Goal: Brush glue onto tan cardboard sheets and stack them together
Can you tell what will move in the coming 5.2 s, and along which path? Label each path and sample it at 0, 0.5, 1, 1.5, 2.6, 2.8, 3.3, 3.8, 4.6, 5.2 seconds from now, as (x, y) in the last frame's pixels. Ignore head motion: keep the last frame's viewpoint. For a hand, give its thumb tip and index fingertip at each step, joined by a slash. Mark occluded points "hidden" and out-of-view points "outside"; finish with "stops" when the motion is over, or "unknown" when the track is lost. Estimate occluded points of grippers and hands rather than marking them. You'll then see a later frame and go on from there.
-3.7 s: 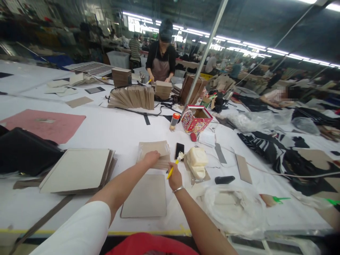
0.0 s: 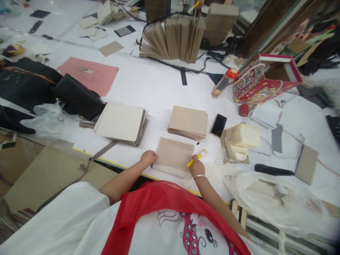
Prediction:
yellow glue brush: (194, 160) (205, 158) (177, 142) (207, 153) (235, 182) (221, 166) (197, 147) (195, 147) (197, 156) (194, 167)
cream panel with rounded corners: (120, 122) (120, 122) (120, 122) (120, 122) (120, 122) (120, 122) (120, 122) (120, 122) (120, 123) (171, 155)
thin white strip: hidden hidden hidden hidden (218, 177) (194, 161) (178, 142) (177, 142) (180, 144) hidden
left hand: (158, 155)/(155, 159) (161, 154)/(159, 153) (170, 160)/(174, 157) (170, 162)/(175, 158) (216, 183)/(211, 179) (187, 164)/(183, 163) (166, 141)/(163, 145) (165, 141)/(163, 144) (123, 140)/(124, 136) (173, 179)/(179, 175)
right hand: (192, 161)/(193, 159) (199, 155)/(204, 151) (175, 137)/(174, 140) (205, 152)/(203, 152) (225, 177)/(226, 172) (214, 163)/(216, 160) (191, 146)/(194, 144) (191, 146)/(194, 144) (189, 155)/(191, 151) (188, 167)/(190, 163)

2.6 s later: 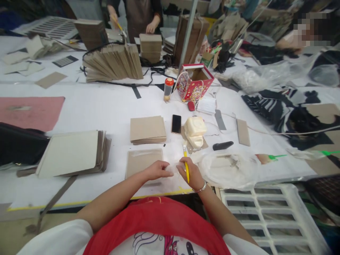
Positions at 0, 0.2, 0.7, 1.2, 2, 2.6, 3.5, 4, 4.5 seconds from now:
yellow glue brush: (186, 167) (177, 158) (160, 149) (159, 149) (155, 157) (160, 168) (206, 144) (211, 148) (180, 128)
cream panel with rounded corners: (70, 152) (70, 152) (70, 152) (70, 152) (72, 153) (139, 165) (147, 168) stops
thin white strip: (174, 169) (155, 163) (142, 151) (142, 152) (138, 153) hidden hidden hidden hidden
left hand: (172, 175)/(171, 173) (148, 168)/(147, 169) (130, 155)/(129, 159) (130, 155)/(129, 159) (74, 172)/(75, 166) (143, 188)/(148, 182) (141, 183)/(142, 174) (145, 165)/(146, 158) (147, 143)/(150, 136)
right hand: (179, 166)/(179, 162) (171, 157)/(173, 155) (154, 150)/(157, 147) (155, 150)/(158, 147) (148, 159)/(151, 155) (155, 171)/(156, 166) (202, 144)/(202, 143) (205, 145)/(204, 144) (175, 126)/(176, 128)

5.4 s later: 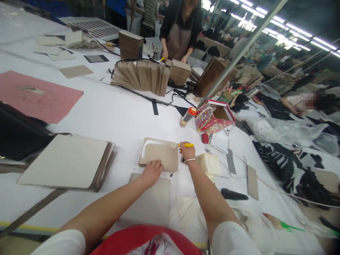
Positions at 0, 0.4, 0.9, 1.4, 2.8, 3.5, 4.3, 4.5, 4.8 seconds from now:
yellow glue brush: (183, 145) (193, 172) (192, 186) (193, 202) (169, 201) (169, 198) (177, 196) (155, 187) (162, 185)
tan cardboard sheet: (160, 153) (160, 153) (162, 152) (157, 179) (147, 196) stops
left hand: (159, 171)/(163, 166) (160, 164)/(163, 162) (154, 170)/(152, 168) (135, 189)/(135, 179) (126, 201)/(124, 204) (125, 200)/(124, 202) (133, 204)/(137, 198) (139, 208)/(142, 202) (138, 209)/(142, 201)
right hand: (180, 143)/(179, 145) (189, 168)/(188, 168) (187, 184)/(186, 178) (183, 200)/(187, 196) (168, 200)/(168, 198) (168, 199)/(167, 196) (171, 194)/(172, 186) (153, 181)/(150, 183) (159, 182)/(158, 183)

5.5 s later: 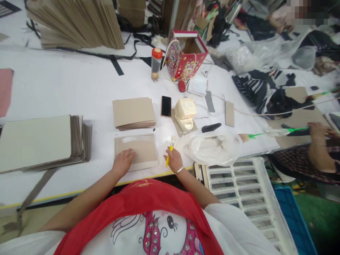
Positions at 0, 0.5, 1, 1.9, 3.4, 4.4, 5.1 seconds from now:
yellow glue brush: (170, 152) (178, 147) (177, 140) (153, 135) (114, 151) hidden (128, 94)
cream panel with rounded corners: (35, 142) (35, 142) (35, 142) (35, 142) (61, 160) (135, 152) (136, 158)
thin white strip: hidden (170, 149) (158, 151) (131, 137) (127, 140) hidden hidden
left hand: (131, 159)/(135, 155) (144, 160)/(145, 149) (151, 160)/(149, 161) (119, 140)/(118, 144) (85, 170)/(91, 163) (133, 157)/(135, 148) (143, 128)/(140, 117)
right hand: (166, 155)/(167, 151) (172, 149)/(173, 145) (169, 141)/(172, 138) (148, 135)/(150, 133) (104, 156)/(108, 151) unknown

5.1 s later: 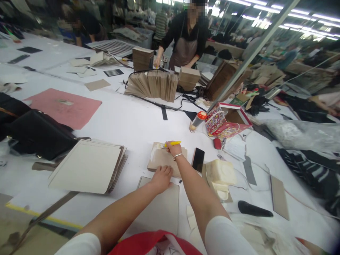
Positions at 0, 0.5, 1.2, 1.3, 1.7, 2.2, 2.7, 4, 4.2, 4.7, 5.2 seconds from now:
yellow glue brush: (170, 145) (188, 162) (197, 198) (187, 200) (191, 214) (186, 220) (182, 211) (181, 207) (180, 207) (165, 197) (186, 199)
tan cardboard sheet: (167, 158) (167, 158) (166, 162) (161, 168) (154, 191) (155, 206) (155, 201) stops
left hand: (173, 183)/(173, 169) (170, 174)/(172, 165) (158, 177)/(158, 173) (156, 184)/(153, 176) (142, 212)/(142, 196) (133, 210)/(132, 210) (133, 203)/(133, 204) (133, 202)/(132, 203) (132, 203)/(131, 204) (145, 216)/(149, 208) (146, 216)/(150, 209)
right hand: (167, 142)/(167, 145) (186, 162)/(184, 159) (192, 196)/(192, 191) (183, 197)/(184, 193) (180, 214)/(187, 208) (178, 220)/(182, 216) (175, 211)/(179, 207) (175, 209)/(178, 204) (174, 208)/(178, 204) (163, 193)/(160, 190) (182, 195)/(182, 194)

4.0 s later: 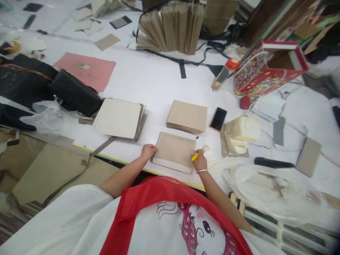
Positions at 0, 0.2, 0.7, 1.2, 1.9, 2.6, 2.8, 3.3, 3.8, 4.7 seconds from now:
yellow glue brush: (198, 154) (197, 154) (185, 142) (204, 147) (210, 184) (214, 179) (213, 174) (221, 167) (253, 170) (245, 155)
thin white strip: hidden hidden hidden hidden hidden hidden hidden (218, 163) (229, 164) (211, 155)
left hand: (157, 149)/(157, 150) (157, 149)/(156, 150) (168, 157)/(171, 153) (168, 158)/(171, 154) (170, 159)/(171, 154) (170, 159)/(172, 153) (170, 159)/(171, 154) (191, 163)/(195, 153) (217, 165)/(218, 163) (203, 164)/(199, 163)
right hand: (193, 155)/(196, 152) (192, 155)/(195, 152) (184, 137)/(180, 137) (201, 143)/(200, 144) (208, 183)/(207, 180) (211, 177)/(210, 173) (212, 173)/(210, 168) (216, 164)/(218, 161) (245, 164)/(248, 162) (231, 150)/(239, 148)

